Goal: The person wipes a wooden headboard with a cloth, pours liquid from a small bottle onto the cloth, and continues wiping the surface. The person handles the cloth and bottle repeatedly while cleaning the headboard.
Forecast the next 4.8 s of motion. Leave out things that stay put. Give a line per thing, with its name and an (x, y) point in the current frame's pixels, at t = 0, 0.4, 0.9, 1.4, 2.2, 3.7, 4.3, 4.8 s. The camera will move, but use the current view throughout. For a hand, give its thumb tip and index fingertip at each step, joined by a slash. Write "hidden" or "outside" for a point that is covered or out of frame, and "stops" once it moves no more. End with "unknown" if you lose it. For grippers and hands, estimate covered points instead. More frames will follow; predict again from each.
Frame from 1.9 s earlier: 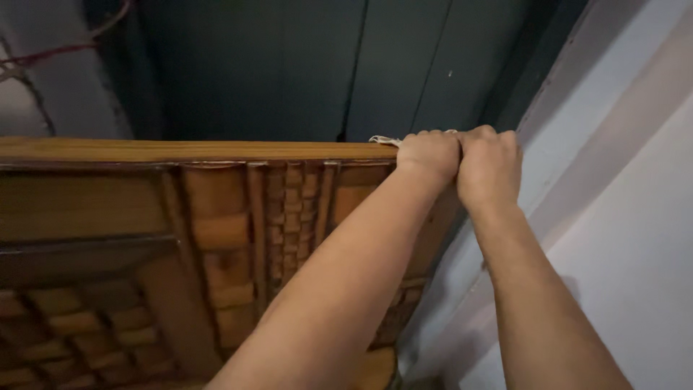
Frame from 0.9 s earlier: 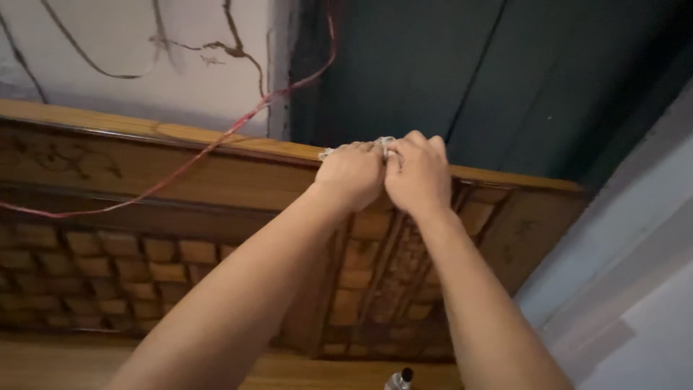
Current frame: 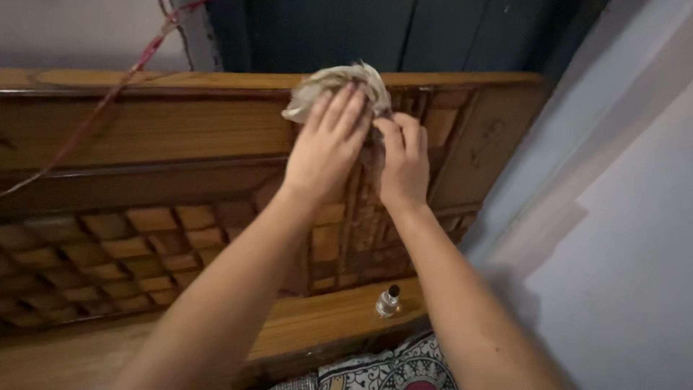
crumpled off-white cloth: (341, 87) (362, 133) (358, 173) (389, 128) (380, 140) (397, 130) (351, 193) (334, 157)
left hand: (352, 139)/(364, 104) (363, 168)/(378, 133) (363, 200)/(377, 174) (374, 139)/(382, 121) (366, 150)/(373, 137) (373, 150)/(382, 135) (334, 213)/(342, 199) (319, 164)/(326, 151)
right hand: (382, 137)/(377, 118) (396, 154)/(391, 136) (384, 197)/(384, 176) (394, 142)/(397, 125) (390, 151)/(391, 138) (407, 149)/(411, 133) (361, 201)/(359, 184) (343, 172)/(341, 153)

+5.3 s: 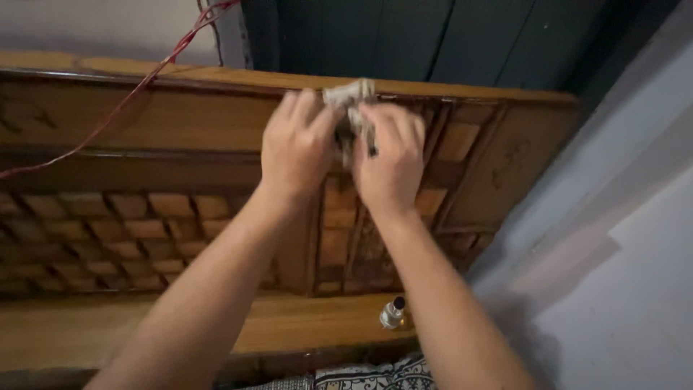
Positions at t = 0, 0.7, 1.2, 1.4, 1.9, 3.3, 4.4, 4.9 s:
crumpled off-white cloth: (349, 114) (352, 126) (356, 208) (363, 178) (358, 187) (361, 158) (351, 220) (359, 211)
left hand: (333, 122)/(337, 113) (332, 147)/(343, 125) (338, 228)/(345, 214) (339, 197)/(352, 174) (344, 198)/(353, 185) (350, 181)/(354, 165) (337, 238)/(343, 228) (343, 220)/(347, 212)
right hand: (365, 139)/(364, 113) (370, 142)/(368, 121) (367, 225)/(364, 211) (373, 189)/(373, 176) (365, 202)/(369, 190) (370, 174)/(375, 162) (360, 240)/(362, 227) (366, 216)/(370, 207)

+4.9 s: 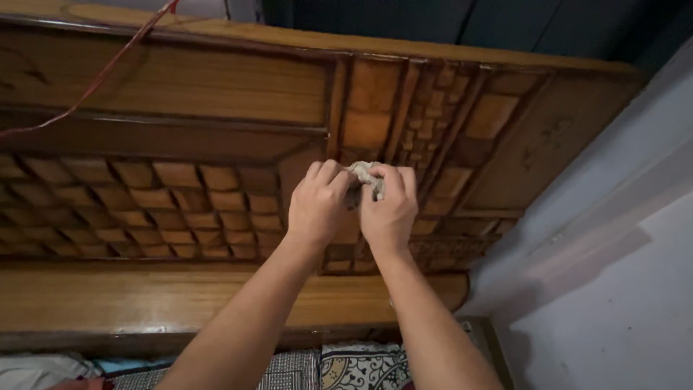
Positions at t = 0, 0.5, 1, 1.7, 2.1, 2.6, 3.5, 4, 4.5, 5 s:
crumpled off-white cloth: (362, 180) (356, 211) (360, 202) (360, 211) (353, 208) (374, 158) (364, 174) (372, 157) (359, 168) (315, 98)
left hand: (344, 190)/(348, 182) (341, 224)/(344, 217) (339, 210)/(346, 204) (343, 214)/(345, 213) (339, 223)/(341, 215) (353, 169)/(355, 166) (347, 179)/(349, 177) (353, 159)/(354, 155) (342, 182)/(345, 176) (290, 108)/(294, 99)
right hand: (370, 186)/(374, 176) (360, 222)/(365, 210) (365, 211)/(370, 204) (363, 212)/(371, 208) (353, 222)/(362, 213) (378, 174)/(384, 169) (371, 188)/(378, 183) (383, 165)/(383, 151) (367, 188)/(365, 174) (326, 121)/(320, 100)

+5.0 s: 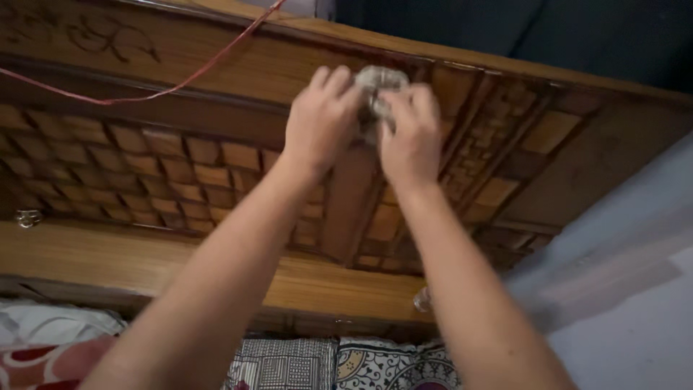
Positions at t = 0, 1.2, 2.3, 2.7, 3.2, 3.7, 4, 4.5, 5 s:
crumpled off-white cloth: (377, 95) (347, 84) (381, 87) (369, 82) (268, 72) (299, 88) (354, 93) (287, 83) (287, 82)
red twisted wire: (222, 54) (222, 54) outside outside outside outside outside outside outside
left hand: (352, 103)/(357, 95) (320, 108)/(326, 85) outside outside outside outside/(278, 5) outside outside outside
right hand: (383, 117)/(383, 97) (337, 107)/(358, 90) (381, 103)/(396, 71) (361, 93)/(383, 64) (273, 75)/(280, 53) (298, 100)/(304, 77) (352, 97)/(364, 78) (283, 94)/(293, 70) (293, 98)/(299, 73)

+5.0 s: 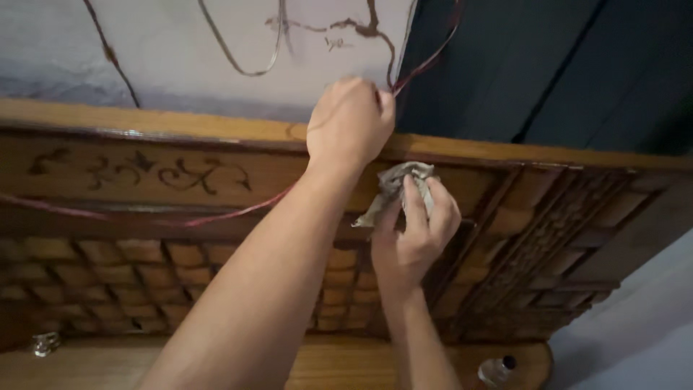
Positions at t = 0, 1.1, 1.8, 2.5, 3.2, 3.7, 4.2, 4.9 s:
crumpled off-white cloth: (398, 190) (474, 190) (378, 211) (407, 226) (449, 226) (345, 225) (449, 224) (334, 232)
left hand: (382, 92)/(370, 111) (374, 91)/(362, 106) (367, 90)/(355, 106) stops
right hand: (403, 202)/(412, 182) (475, 198)/(490, 179) (364, 226)/(374, 205) (401, 225)/(428, 223) (446, 227)/(471, 224) (341, 225)/(362, 216) (448, 225)/(477, 218) (328, 228)/(350, 215)

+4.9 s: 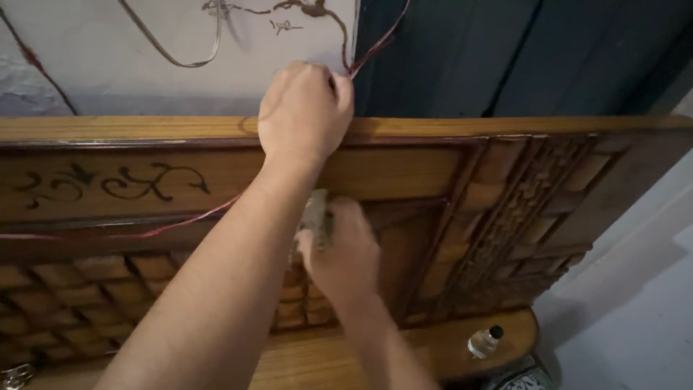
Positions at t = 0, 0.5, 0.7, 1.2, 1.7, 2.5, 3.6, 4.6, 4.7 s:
crumpled off-white cloth: (314, 221) (414, 209) (370, 217) (305, 233) (332, 228) (406, 221) (431, 207) (360, 175) (336, 158)
right hand: (308, 217)/(330, 202) (414, 210)/(437, 205) (372, 214)/(394, 209) (293, 228)/(310, 211) (331, 226)/(341, 212) (415, 220)/(425, 207) (441, 200)/(454, 201) (354, 181)/(367, 165) (299, 183)/(319, 162)

